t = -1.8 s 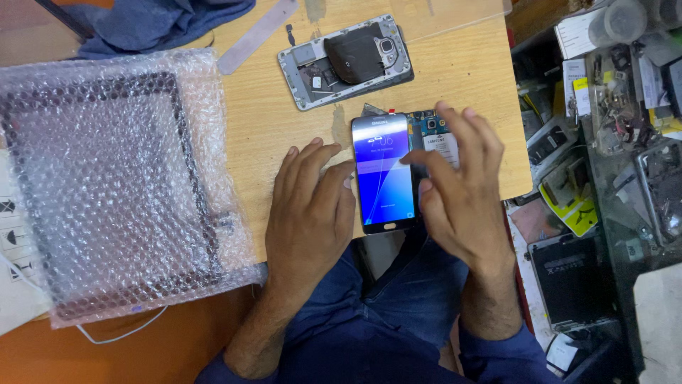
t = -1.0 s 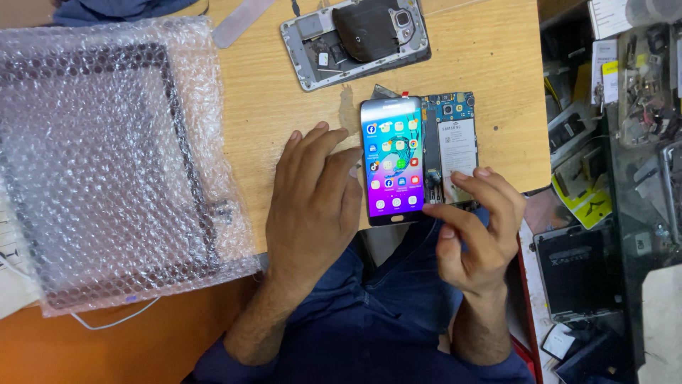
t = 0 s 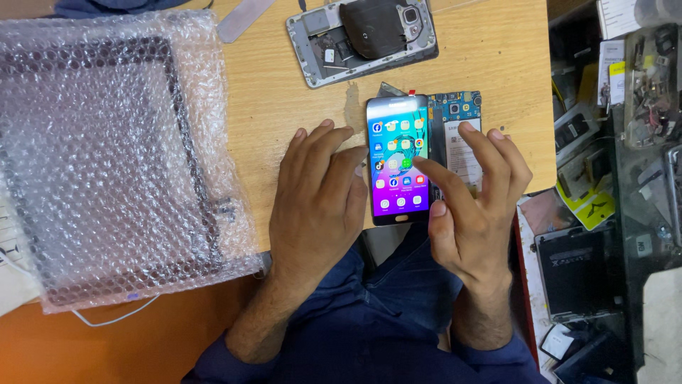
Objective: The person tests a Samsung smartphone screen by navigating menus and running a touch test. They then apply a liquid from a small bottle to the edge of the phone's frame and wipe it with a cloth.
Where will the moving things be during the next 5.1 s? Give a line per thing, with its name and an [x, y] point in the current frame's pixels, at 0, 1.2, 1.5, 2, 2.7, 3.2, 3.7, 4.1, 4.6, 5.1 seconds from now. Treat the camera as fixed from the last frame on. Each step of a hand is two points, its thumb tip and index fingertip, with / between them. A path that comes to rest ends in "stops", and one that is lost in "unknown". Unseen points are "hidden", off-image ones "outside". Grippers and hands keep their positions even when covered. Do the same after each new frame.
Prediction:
right hand: [436, 199]/[423, 164] [454, 184]/[438, 151] [446, 184]/[429, 154] [443, 173]/[429, 135] [450, 205]/[435, 176] [448, 190]/[433, 160] [429, 204]/[411, 175] [438, 200]/[423, 175] [454, 207]/[434, 173] [430, 200]/[421, 175]

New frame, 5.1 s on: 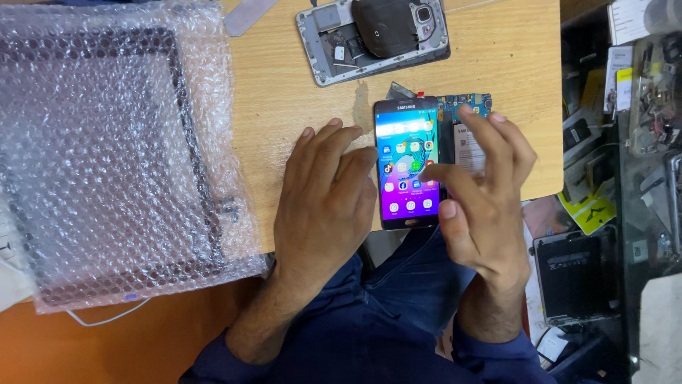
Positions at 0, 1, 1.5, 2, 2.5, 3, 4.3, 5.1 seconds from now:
Samsung phone screen with attached circuit board and battery: [433, 160] [433, 160] [433, 160] [433, 160] [433, 160] [433, 159] [443, 185] [445, 187]
left hand: [363, 176]/[369, 151] [361, 174]/[367, 151] [363, 177]/[369, 154] [364, 178]/[370, 152] [361, 173]/[367, 147] [357, 172]/[364, 147] [364, 173]/[371, 163] [365, 176]/[372, 167]
right hand: [440, 201]/[429, 174] [472, 177]/[441, 145] [513, 199]/[480, 161] [534, 200]/[512, 174] [504, 191]/[499, 173] [441, 214]/[450, 192] [418, 236]/[433, 217] [418, 240]/[432, 218]

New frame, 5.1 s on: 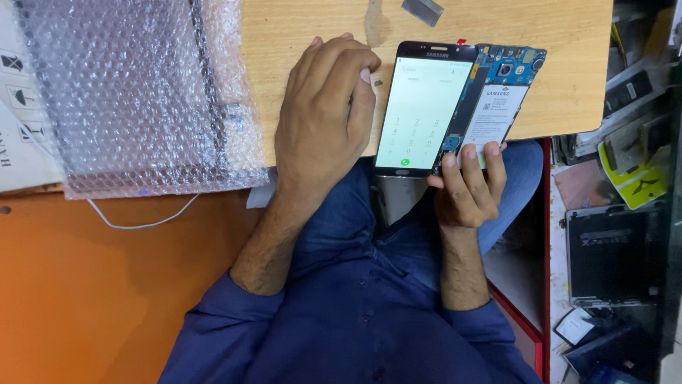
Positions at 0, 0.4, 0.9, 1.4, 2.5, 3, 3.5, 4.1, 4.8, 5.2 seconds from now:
Samsung phone screen with attached circuit board and battery: [454, 110] [455, 110] [453, 111] [455, 112] [440, 90] [449, 80] stops
left hand: [363, 73]/[370, 64] [363, 76]/[370, 68] [366, 75]/[373, 64] [369, 76]/[377, 64] [360, 93]/[365, 63] [400, 156]/[366, 70] stops
right hand: [422, 170]/[440, 148] [422, 170]/[442, 145] [423, 167]/[442, 146] [424, 167]/[443, 146] [431, 151]/[447, 125] [394, 181]/[406, 124] [430, 173]/[439, 122] [426, 179]/[433, 120] [547, 111]/[523, 67] [533, 112]/[520, 66]

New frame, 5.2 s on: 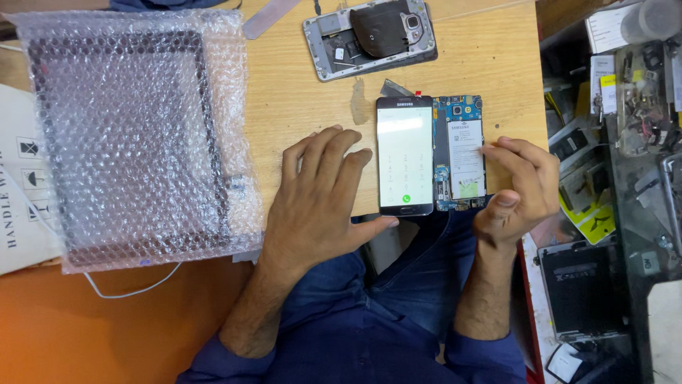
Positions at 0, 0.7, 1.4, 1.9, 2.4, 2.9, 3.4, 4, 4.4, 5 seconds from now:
left hand: [389, 227]/[363, 154] [392, 228]/[362, 156] [392, 228]/[359, 155] [393, 229]/[358, 156] [395, 229]/[358, 155] [394, 229]/[363, 147] [392, 213]/[362, 138] [392, 216]/[361, 141] stops
right hand: [509, 192]/[490, 143] [561, 353]/[503, 242] unknown

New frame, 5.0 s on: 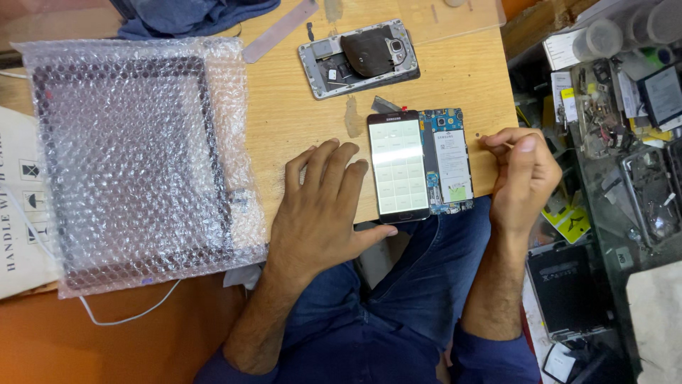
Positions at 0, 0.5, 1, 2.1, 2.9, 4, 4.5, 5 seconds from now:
right hand: [529, 138]/[497, 142] [421, 173]/[415, 151] [445, 178]/[428, 156] [445, 173]/[425, 146] [441, 140]/[426, 122] [404, 149]/[378, 128] [402, 191]/[378, 175] [408, 235]/[384, 216]

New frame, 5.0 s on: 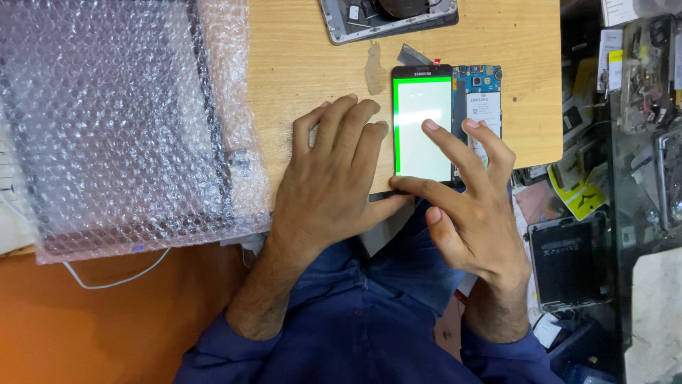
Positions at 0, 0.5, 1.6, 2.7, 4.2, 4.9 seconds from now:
right hand: [429, 208]/[401, 184] [465, 206]/[436, 183] [488, 130]/[457, 119] [475, 134]/[442, 111] [448, 136]/[428, 120] [425, 96]/[402, 81]

